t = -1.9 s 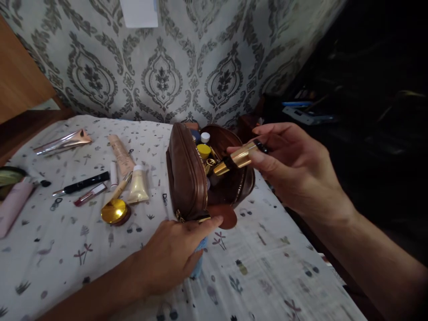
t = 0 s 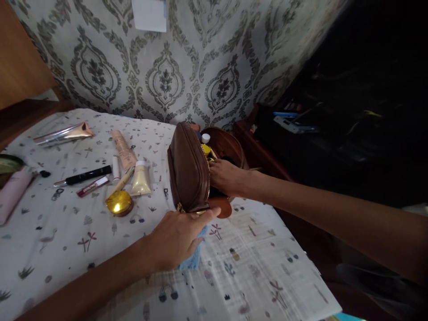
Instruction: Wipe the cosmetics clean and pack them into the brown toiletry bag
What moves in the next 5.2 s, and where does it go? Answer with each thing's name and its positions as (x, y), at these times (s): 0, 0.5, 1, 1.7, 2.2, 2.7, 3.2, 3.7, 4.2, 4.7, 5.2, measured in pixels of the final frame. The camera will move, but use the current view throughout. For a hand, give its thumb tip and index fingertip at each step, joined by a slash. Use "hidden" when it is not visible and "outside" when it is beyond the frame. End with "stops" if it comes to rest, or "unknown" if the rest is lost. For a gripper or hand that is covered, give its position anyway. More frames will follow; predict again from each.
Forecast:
blue cleaning cloth: (192, 256) (191, 256) (192, 253) (128, 240) (93, 214) (93, 215) (92, 207) (62, 162) (66, 141) (61, 146) (71, 165)
metallic rose-gold tube: (66, 134) (66, 134) (66, 134) (66, 134) (66, 134) (66, 134) (66, 134) (66, 134) (78, 136) (77, 141) (86, 150)
left hand: (197, 235)/(217, 209) (196, 235)/(216, 210) (195, 233)/(217, 209) (145, 213)/(156, 205) (92, 187)/(98, 182) (105, 207)/(105, 183) (85, 194)/(93, 182) (47, 152)/(51, 142) (61, 140)/(63, 137) (62, 149)/(62, 142) (58, 162)/(62, 159)
right hand: (210, 183)/(208, 182) (211, 180)/(210, 183) (217, 172)/(217, 177) (209, 227)/(200, 224) (141, 203)/(136, 195) (135, 182)/(143, 166) (137, 181)/(140, 170) (141, 181)/(141, 174) (142, 180)/(140, 174) (140, 181)/(140, 175) (137, 190)/(130, 183)

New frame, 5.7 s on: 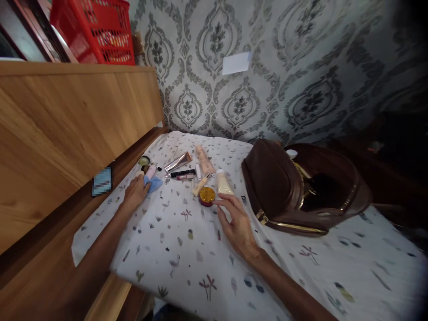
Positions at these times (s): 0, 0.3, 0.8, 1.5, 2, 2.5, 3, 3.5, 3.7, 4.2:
blue cleaning cloth: (153, 185) (152, 189) (198, 234) (219, 214) (216, 200) (215, 190) (201, 180) (211, 193) (223, 205) (218, 206)
pale pink tube: (150, 174) (150, 177) (208, 206) (251, 262) (238, 229) (260, 242) (234, 216) (239, 222) (246, 212) (240, 222)
left hand: (149, 183)/(146, 182) (153, 184)/(146, 181) (201, 227)/(191, 227) (230, 215)/(230, 216) (224, 198)/(217, 203) (228, 188)/(222, 196) (211, 177)/(206, 184) (211, 179)/(214, 185) (238, 202)/(237, 205) (236, 214)/(233, 207)
right hand: (219, 208)/(212, 204) (212, 216)/(204, 214) (213, 209)/(205, 204) (228, 215)/(215, 235) (215, 239)/(220, 228) (235, 225)/(223, 229) (220, 225)/(217, 226) (233, 214)/(218, 221) (240, 206)/(226, 219) (250, 205)/(239, 209)

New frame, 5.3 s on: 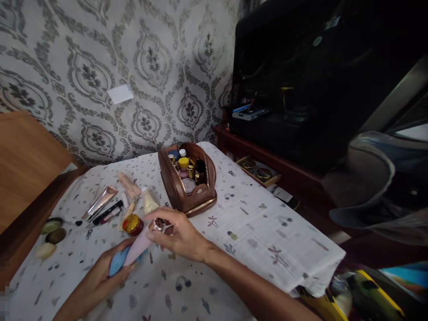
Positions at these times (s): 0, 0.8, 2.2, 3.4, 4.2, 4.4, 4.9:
blue cleaning cloth: (120, 260) (154, 248) (175, 205) (177, 204) (173, 211) (173, 212) (173, 216)
pale pink tube: (141, 243) (187, 229) (182, 160) (175, 164) stops
left hand: (132, 258)/(137, 238) (173, 243)/(167, 250) (171, 201)/(179, 187) (172, 203)/(183, 184) (170, 209)/(180, 187) (171, 210)/(180, 187) (171, 216)/(176, 192)
right hand: (145, 234)/(145, 226) (203, 207)/(199, 201) (179, 166)/(178, 164) (179, 160)/(172, 161) (176, 160)/(176, 164) (176, 159)/(176, 163) (177, 157)/(173, 155)

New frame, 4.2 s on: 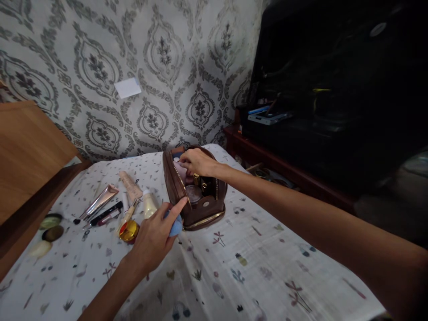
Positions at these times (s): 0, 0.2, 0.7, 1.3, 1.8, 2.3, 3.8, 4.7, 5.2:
blue cleaning cloth: (175, 226) (174, 227) (173, 233) (132, 228) (133, 239) (123, 234) (123, 243) (152, 240) (193, 230)
red jar with gold lid: (129, 232) (129, 232) (129, 232) (134, 240) (139, 248) (131, 245) (137, 250) (169, 256) (186, 228)
left hand: (171, 223)/(184, 198) (172, 223)/(184, 198) (171, 232)/(179, 205) (138, 228)/(134, 215) (137, 238)/(139, 233) (125, 230)/(138, 222) (125, 232)/(138, 235) (159, 227)/(166, 231) (195, 231)/(205, 201)
right hand: (181, 165)/(181, 170) (181, 164)/(181, 168) (183, 162)/(178, 159) (149, 243)/(138, 239) (128, 255)/(133, 245) (120, 262)/(131, 237) (123, 269)/(140, 221) (167, 288)/(161, 235) unknown

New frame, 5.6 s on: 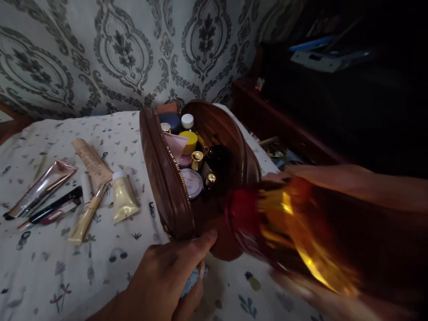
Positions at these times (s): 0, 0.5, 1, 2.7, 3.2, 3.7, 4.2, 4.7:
blue cleaning cloth: (191, 282) (175, 260) (177, 261) (138, 296) hidden hidden hidden hidden
red jar with gold lid: (202, 248) (222, 209) (206, 204) hidden hidden hidden hidden hidden
brown leather toiletry bag: (199, 176) (198, 172) (196, 172) (190, 177) stops
left hand: (196, 269)/(219, 231) (179, 262)/(199, 232) (179, 259)/(199, 234) (153, 295)/(164, 262) outside outside outside outside

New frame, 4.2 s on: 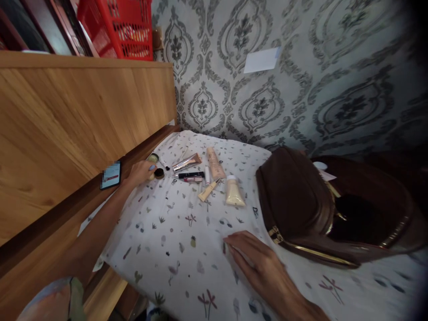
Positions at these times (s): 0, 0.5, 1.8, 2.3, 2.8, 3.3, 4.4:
blue cleaning cloth: hidden hidden (215, 219) (207, 221) (210, 224) (202, 214) (318, 236)
slim white tube with black cap: (163, 164) (165, 165) (237, 224) (229, 224) (228, 227) (219, 229) outside
left hand: (156, 168)/(157, 169) (166, 164)/(168, 163) (232, 218)/(228, 219) (226, 218)/(218, 224) (228, 222)/(219, 227) (214, 209)/(208, 213) (320, 233)/(354, 227)
right hand: (233, 244)/(222, 245) (223, 232)/(217, 233) (255, 228)/(252, 226) (249, 230)/(245, 225) (250, 232)/(246, 232) (246, 239)/(246, 244) outside

